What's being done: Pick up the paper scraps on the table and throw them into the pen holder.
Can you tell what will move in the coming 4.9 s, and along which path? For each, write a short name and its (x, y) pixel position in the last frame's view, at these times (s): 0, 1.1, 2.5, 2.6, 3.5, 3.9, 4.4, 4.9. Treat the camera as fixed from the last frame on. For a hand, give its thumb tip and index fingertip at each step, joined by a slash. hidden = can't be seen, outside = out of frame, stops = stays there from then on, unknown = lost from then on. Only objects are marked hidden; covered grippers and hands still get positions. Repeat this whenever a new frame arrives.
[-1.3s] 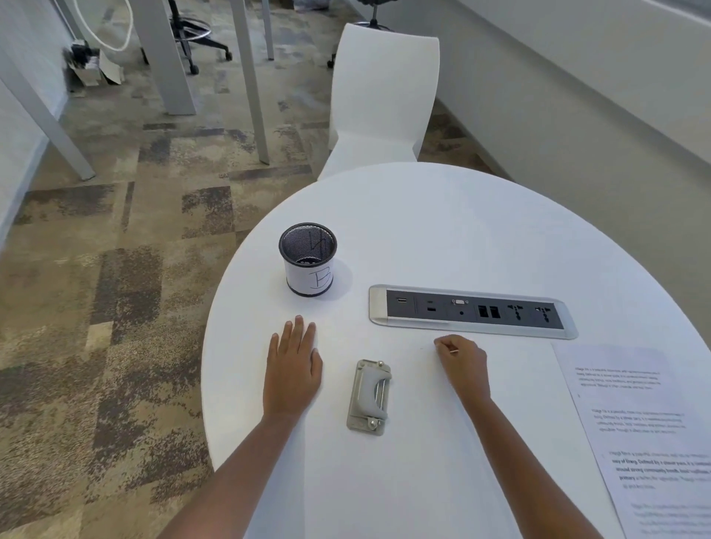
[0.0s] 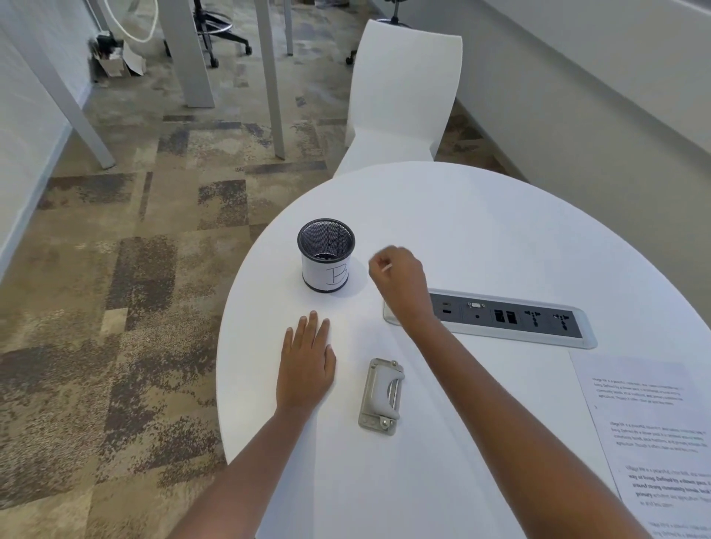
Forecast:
tiny white paper scrap: hidden (475, 369) hidden hidden (347, 234) hidden hidden hidden
left hand: (323, 356)/(322, 331) (327, 351)/(322, 332) (324, 364)/(322, 340) (325, 361)/(323, 341) (324, 371)/(324, 342) (325, 369)/(324, 341) (333, 372)/(325, 347) (333, 385)/(326, 362)
right hand: (375, 263)/(372, 267) (489, 375)/(476, 368) (477, 391)/(462, 376) (474, 373)/(474, 372) (354, 234)/(349, 239) (414, 305)/(408, 308) (475, 414)/(465, 409) (461, 428)/(455, 418)

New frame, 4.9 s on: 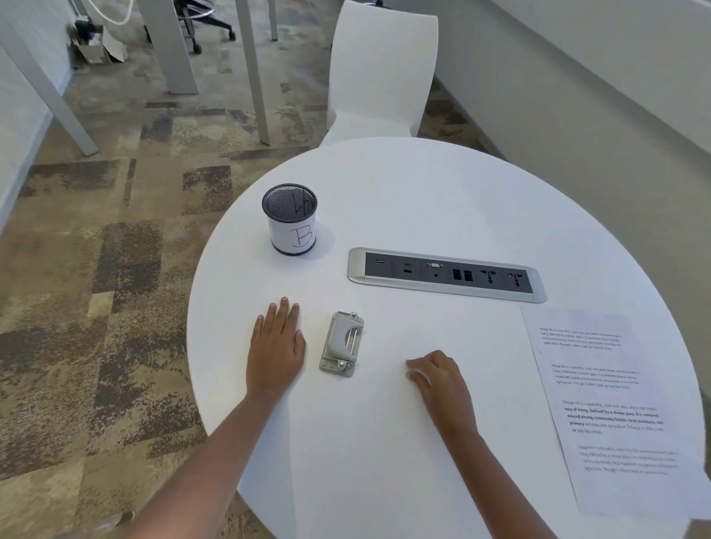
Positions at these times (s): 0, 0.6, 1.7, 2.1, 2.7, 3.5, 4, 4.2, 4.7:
tiny white paper scrap: (407, 369) hidden (316, 205) (302, 193) hidden hidden hidden hidden hidden
tiny white paper scrap: hidden hidden hidden hidden hidden (401, 359) (376, 311) (366, 292) (339, 242)
right hand: (413, 370)/(410, 362) (419, 397)/(420, 391) (322, 205)/(319, 215) (310, 190)/(309, 200) (395, 313)/(389, 317) (410, 358)/(407, 365) (416, 393)/(410, 383) (412, 351)/(413, 349) (340, 237)/(339, 238)

